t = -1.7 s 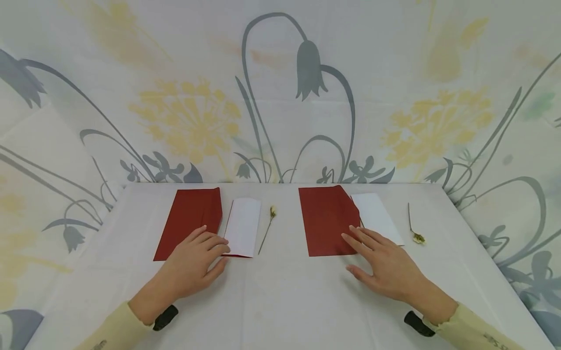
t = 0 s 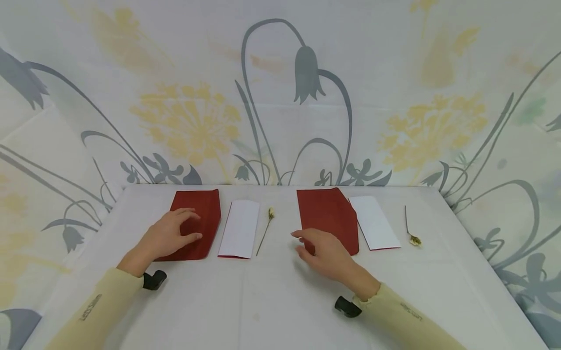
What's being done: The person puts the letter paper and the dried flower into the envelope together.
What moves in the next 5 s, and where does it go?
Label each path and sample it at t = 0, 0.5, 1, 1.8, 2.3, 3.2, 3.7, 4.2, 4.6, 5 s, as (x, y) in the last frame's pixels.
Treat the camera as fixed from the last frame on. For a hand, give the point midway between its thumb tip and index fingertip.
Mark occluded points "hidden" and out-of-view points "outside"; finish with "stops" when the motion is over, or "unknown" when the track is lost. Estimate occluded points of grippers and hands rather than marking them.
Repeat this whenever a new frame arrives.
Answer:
left hand: (202, 226) (206, 231) (210, 238) (210, 237) (206, 234) (204, 230) (209, 226) stops
right hand: (297, 242) (274, 240) (248, 238) (211, 231) (208, 231) (206, 237) (206, 237) (205, 236) (206, 235) (214, 228)

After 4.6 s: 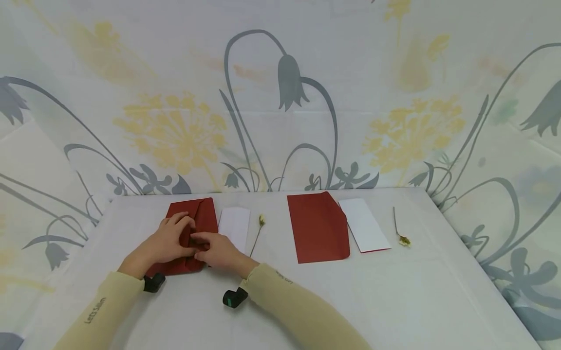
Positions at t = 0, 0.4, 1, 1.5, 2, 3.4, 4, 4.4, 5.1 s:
folded white letter paper: (231, 236) (231, 236) (231, 236) (231, 236) (231, 237) (235, 238) (239, 234) (243, 233) (246, 232)
right hand: (196, 245) (204, 238) (246, 222) (248, 228) (244, 228) (243, 229) (250, 221) (253, 223) (255, 224)

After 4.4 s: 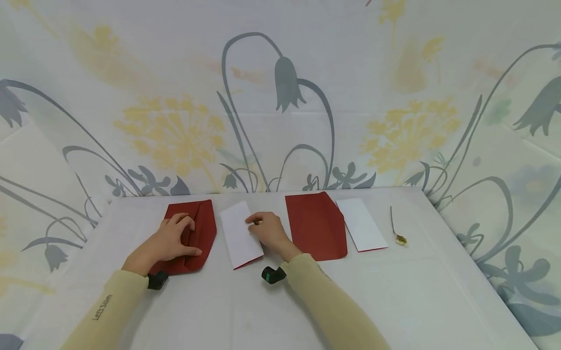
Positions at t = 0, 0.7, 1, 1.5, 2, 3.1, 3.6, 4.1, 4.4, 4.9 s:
folded white letter paper: (241, 233) (244, 232) (245, 230) (245, 220) (232, 218) (220, 225) (214, 224) (207, 229) (204, 233) (203, 235)
right hand: (251, 224) (254, 224) (255, 222) (257, 215) (245, 215) (234, 221) (228, 221) (219, 227) (214, 232) (214, 233)

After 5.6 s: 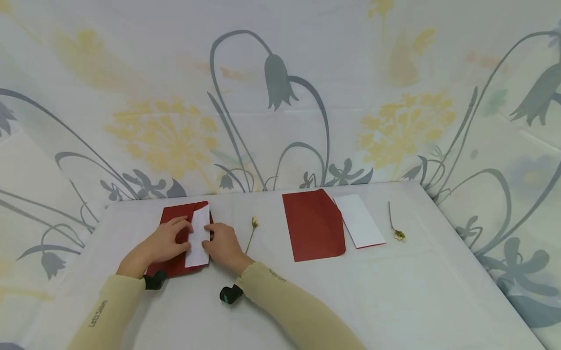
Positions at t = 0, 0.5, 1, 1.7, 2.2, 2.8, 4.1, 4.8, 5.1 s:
right hand: (208, 233) (204, 235) (211, 230) (212, 229) (210, 229) (203, 233) (195, 233) (198, 232) (201, 229)

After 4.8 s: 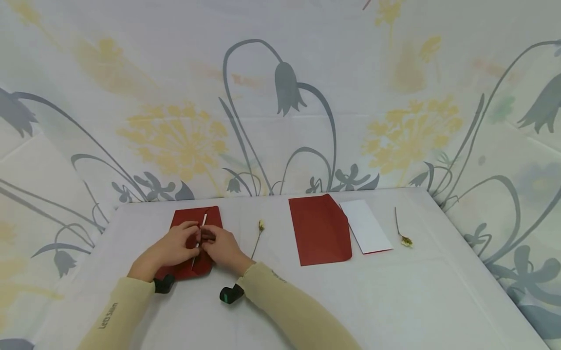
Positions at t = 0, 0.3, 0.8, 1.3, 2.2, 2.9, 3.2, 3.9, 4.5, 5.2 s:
right hand: (205, 234) (208, 232) (214, 228) (229, 228) (260, 232) (261, 235) (261, 237) (263, 236) (262, 234) (260, 231)

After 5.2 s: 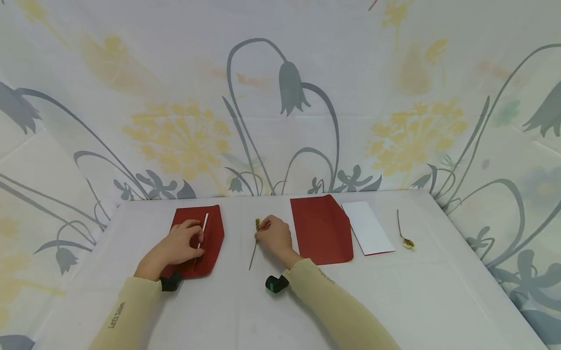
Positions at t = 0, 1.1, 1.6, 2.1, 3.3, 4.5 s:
dried flower with stem: (256, 241) (262, 238) (261, 240) (261, 240) (251, 233) (226, 231)
right hand: (261, 231) (261, 228) (261, 229) (262, 234) (251, 231) (227, 227)

